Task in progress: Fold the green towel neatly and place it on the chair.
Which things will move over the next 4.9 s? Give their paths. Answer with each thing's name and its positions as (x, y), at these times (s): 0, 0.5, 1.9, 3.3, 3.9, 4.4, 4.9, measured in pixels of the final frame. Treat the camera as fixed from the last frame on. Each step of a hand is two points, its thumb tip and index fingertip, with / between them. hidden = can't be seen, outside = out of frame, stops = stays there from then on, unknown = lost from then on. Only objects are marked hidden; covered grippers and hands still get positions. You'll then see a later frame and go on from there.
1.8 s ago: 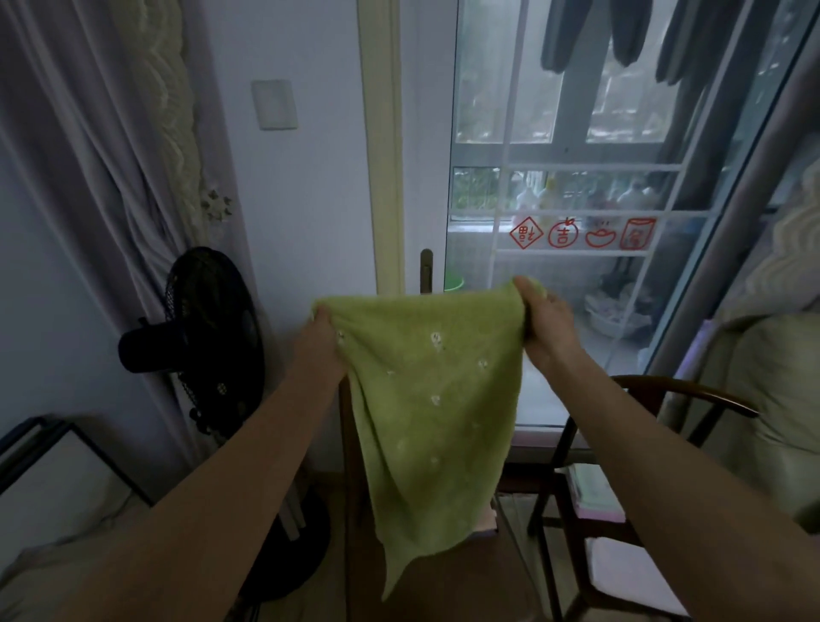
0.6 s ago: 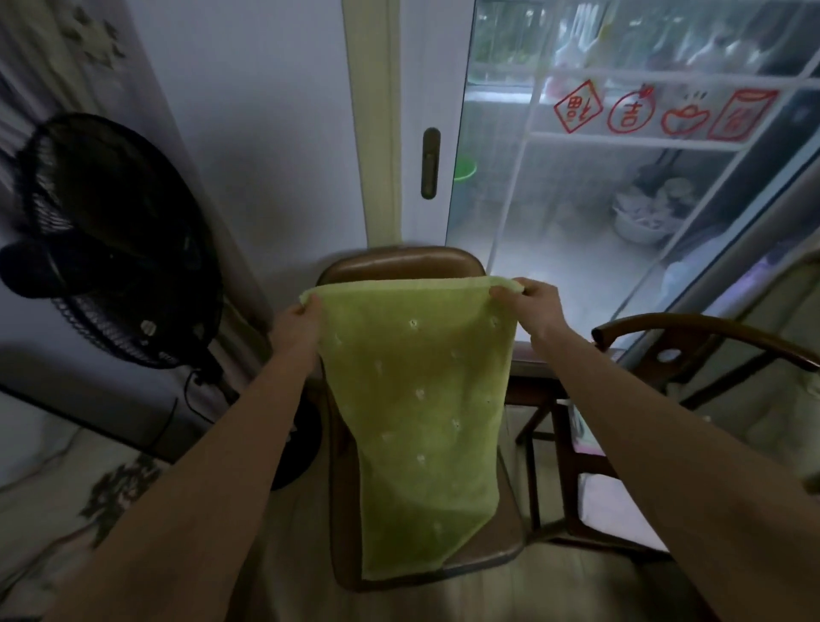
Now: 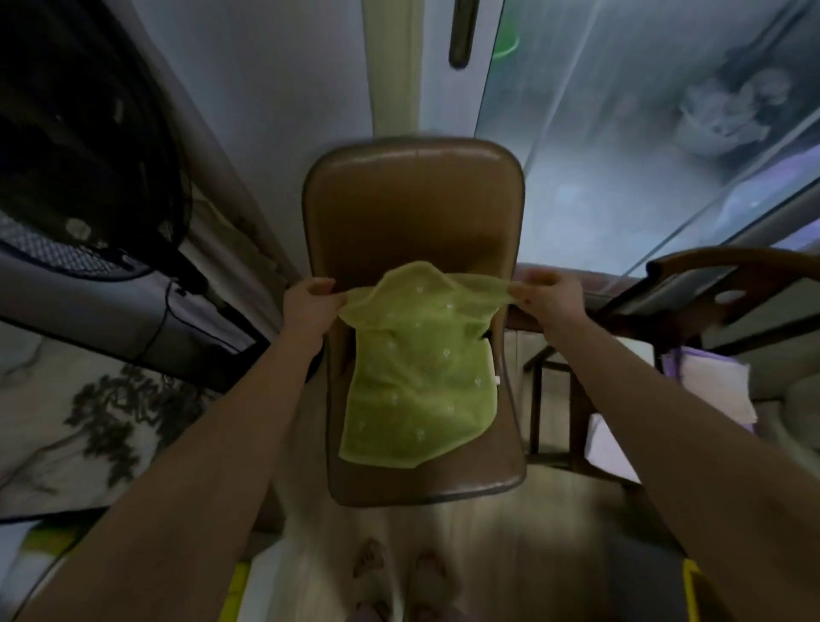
green towel: (420, 363) (421, 382) (429, 381) (430, 389) (436, 384) (416, 407) (421, 378)
left hand: (348, 293)/(332, 285) (351, 432)/(338, 436) (362, 337)/(359, 344) (290, 329)/(288, 325) (311, 338)/(309, 343) (278, 314)/(284, 318) (279, 325)/(288, 318)
right hand: (507, 291)/(517, 281) (474, 442)/(482, 438) (469, 427)/(465, 432) (586, 354)/(596, 359) (570, 361)/(576, 364) (562, 353)/(575, 352) (565, 361)/(572, 359)

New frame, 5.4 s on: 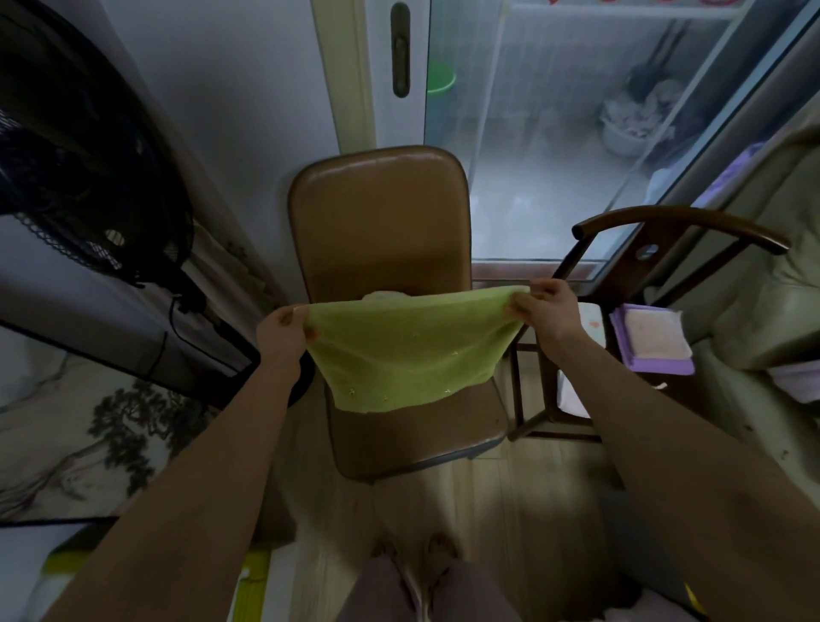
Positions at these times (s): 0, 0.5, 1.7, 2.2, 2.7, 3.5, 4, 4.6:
green towel: (410, 346) (408, 379) (410, 421) (413, 415) (415, 422) (415, 426) (413, 424) (407, 421)
left hand: (299, 308)/(304, 308) (317, 336)/(317, 341) (334, 464)/(338, 461) (343, 400)/(344, 400) (346, 403)/(342, 405) (402, 395)/(396, 390) (398, 391)/(392, 388) (350, 395)/(345, 396)
right hand: (513, 297)/(525, 286) (493, 339)/(494, 339) (483, 439)/(486, 439) (466, 384)/(465, 381) (466, 392)/(471, 390) (474, 394)/(473, 396) (467, 397)/(478, 389) (386, 411)/(391, 389)

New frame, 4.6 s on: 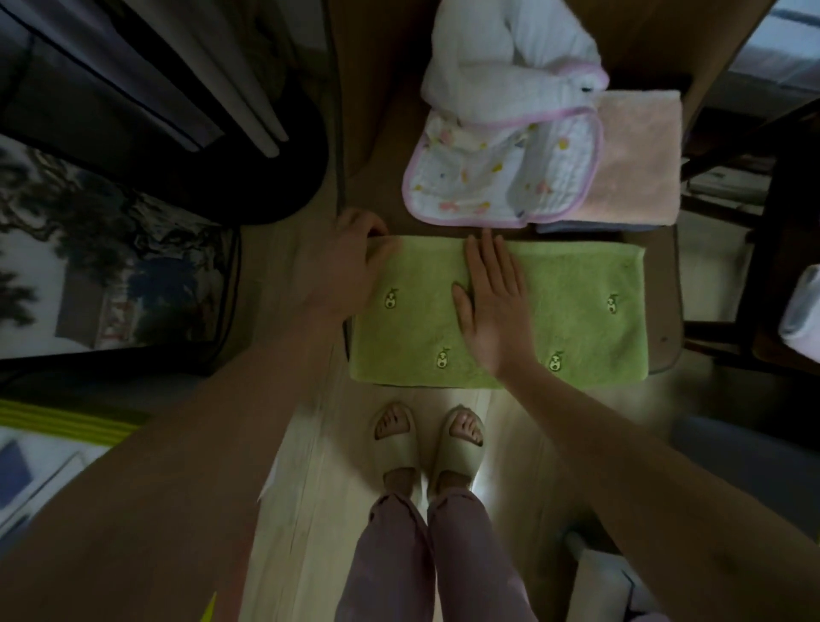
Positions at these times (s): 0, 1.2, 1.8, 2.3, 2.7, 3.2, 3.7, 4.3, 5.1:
green towel: (497, 312) (479, 306) (478, 309) (463, 304) (455, 301) (523, 296) (531, 310) (530, 313) (510, 315)
left hand: (390, 236)/(380, 235) (336, 270)/(331, 273) (337, 298)/(331, 312) (323, 280)/(332, 294) (313, 259)/(327, 273) (579, 305)/(569, 276) (501, 241)/(506, 215) (505, 254)/(492, 250) (473, 265)/(455, 289)
right hand: (458, 282)/(474, 239) (381, 296)/(388, 248) (406, 330)/(410, 281) (470, 283)/(484, 243) (436, 290)/(450, 245) (616, 271)/(580, 280) (573, 270)/(574, 270) (592, 268)/(597, 268) (547, 303)/(567, 322)

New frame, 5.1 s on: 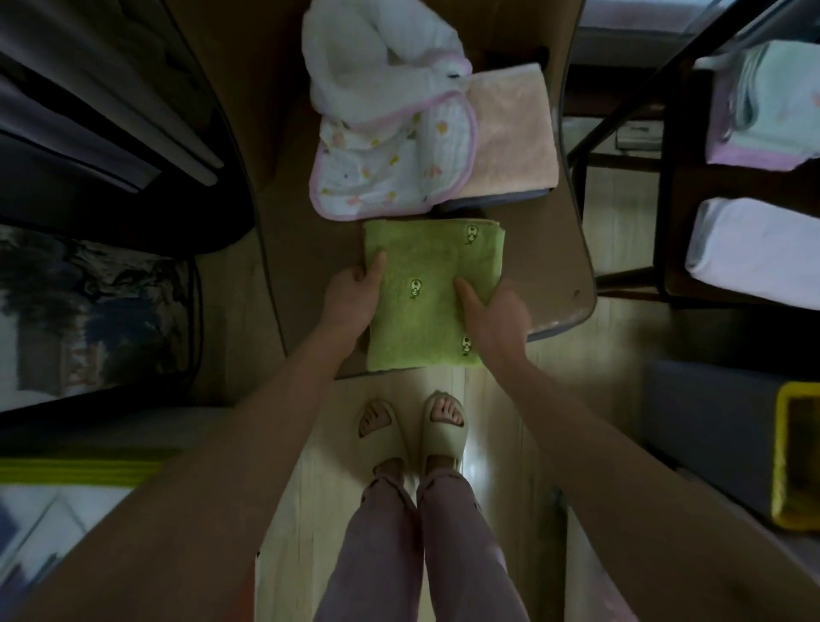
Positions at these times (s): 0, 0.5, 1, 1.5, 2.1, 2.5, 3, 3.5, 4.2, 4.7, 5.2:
green towel: (430, 294) (413, 268) (383, 241) (424, 219) (450, 237) (435, 271) (405, 297) (401, 292) (423, 292) (494, 272) (492, 261)
left hand: (385, 254)/(379, 279) (376, 254)/(371, 230) (303, 250)/(327, 207) (307, 206)/(359, 166) (352, 219)/(378, 197) (361, 196)/(364, 200) (357, 256)/(344, 247) (352, 249)/(337, 240) (414, 295)/(395, 250) (499, 275)/(497, 243) (498, 271)/(496, 228)
right hand: (459, 276)/(487, 292) (431, 261)/(481, 239) (424, 301)/(411, 234) (516, 202)/(496, 181) (507, 189)/(513, 192) (484, 187)/(482, 205) (429, 269)/(455, 266) (421, 287)/(442, 290) (439, 286)/(449, 244) (524, 258)/(544, 215) (509, 263)/(516, 220)

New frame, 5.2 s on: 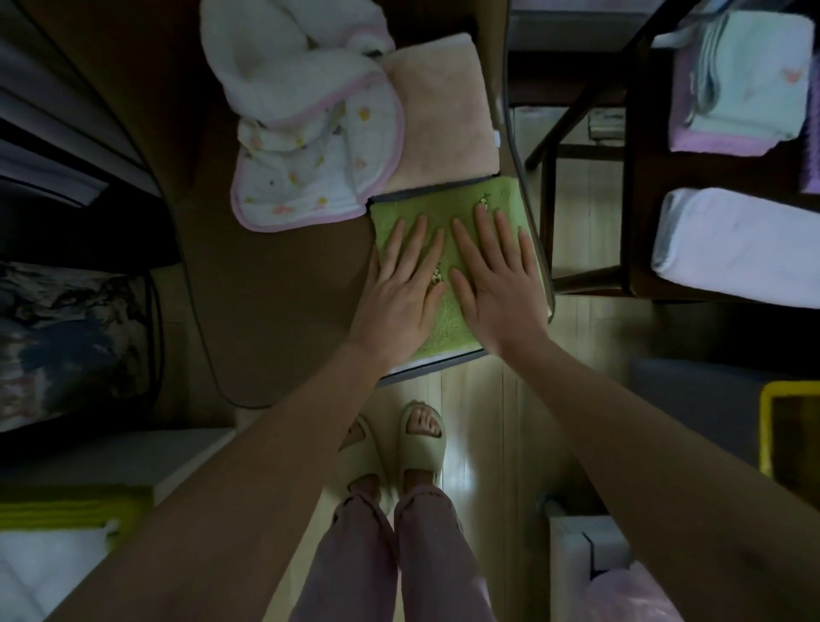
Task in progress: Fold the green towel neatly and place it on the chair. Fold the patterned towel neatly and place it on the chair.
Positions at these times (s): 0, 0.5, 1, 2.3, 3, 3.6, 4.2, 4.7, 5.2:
green towel: (451, 267) (472, 281) stops
white patterned towel with pink trim: (314, 113) (314, 113) (264, 85) hidden (175, 251) (259, 189) (301, 214) (307, 211) (269, 194)
left hand: (440, 282)/(438, 234) (278, 236)/(280, 200) (175, 198)/(154, 176) unknown
right hand: (454, 272)/(460, 225) (382, 190)/(367, 174) (316, 87)/(314, 89) unknown

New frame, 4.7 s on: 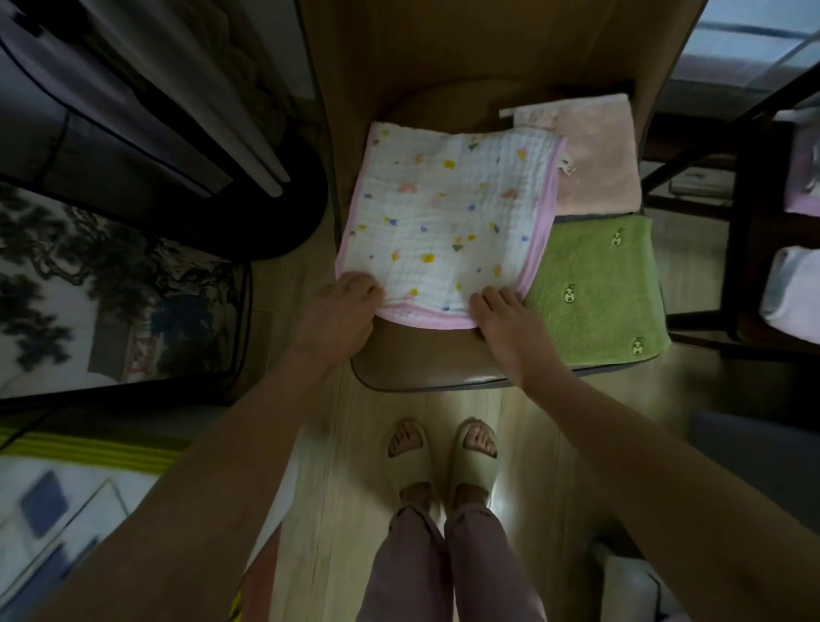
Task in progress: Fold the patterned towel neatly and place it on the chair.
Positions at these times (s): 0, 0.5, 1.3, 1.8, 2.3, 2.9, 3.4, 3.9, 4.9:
white patterned towel with pink trim: (448, 224) (460, 200) hidden hidden hidden (607, 317) (459, 198) (450, 325) (444, 306)
left hand: (359, 320)/(369, 302) (382, 260)/(372, 243) unknown
right hand: (488, 320)/(482, 307) (538, 257)/(541, 255) unknown

